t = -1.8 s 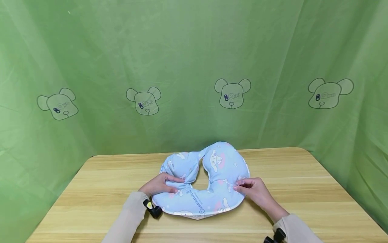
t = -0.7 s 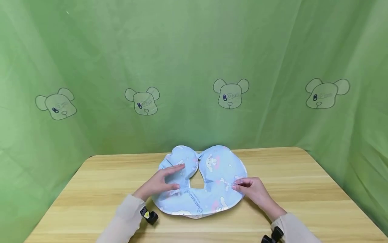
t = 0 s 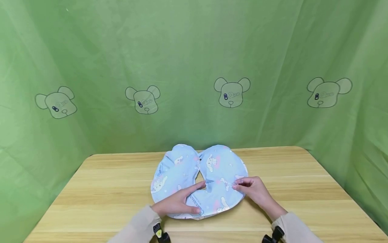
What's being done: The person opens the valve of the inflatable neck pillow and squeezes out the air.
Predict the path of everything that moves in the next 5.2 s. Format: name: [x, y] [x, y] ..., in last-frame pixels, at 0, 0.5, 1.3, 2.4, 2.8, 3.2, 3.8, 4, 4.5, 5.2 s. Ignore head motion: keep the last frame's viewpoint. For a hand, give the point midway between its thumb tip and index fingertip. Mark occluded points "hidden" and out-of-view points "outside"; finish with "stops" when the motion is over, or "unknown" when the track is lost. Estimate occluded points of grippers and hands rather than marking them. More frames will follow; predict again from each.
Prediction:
left hand: [213, 193] [217, 204] [217, 208] [218, 200] [225, 181] [232, 161] [237, 164] [237, 166] [237, 171] [237, 175]

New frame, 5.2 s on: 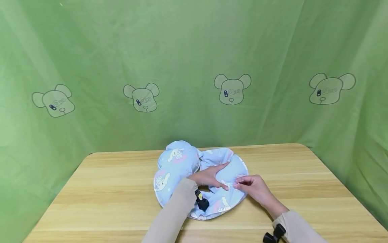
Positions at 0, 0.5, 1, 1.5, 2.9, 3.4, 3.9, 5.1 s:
left hand: [238, 173] [238, 175] [239, 177] [238, 178] [238, 180] [227, 171] [195, 163] [195, 176]

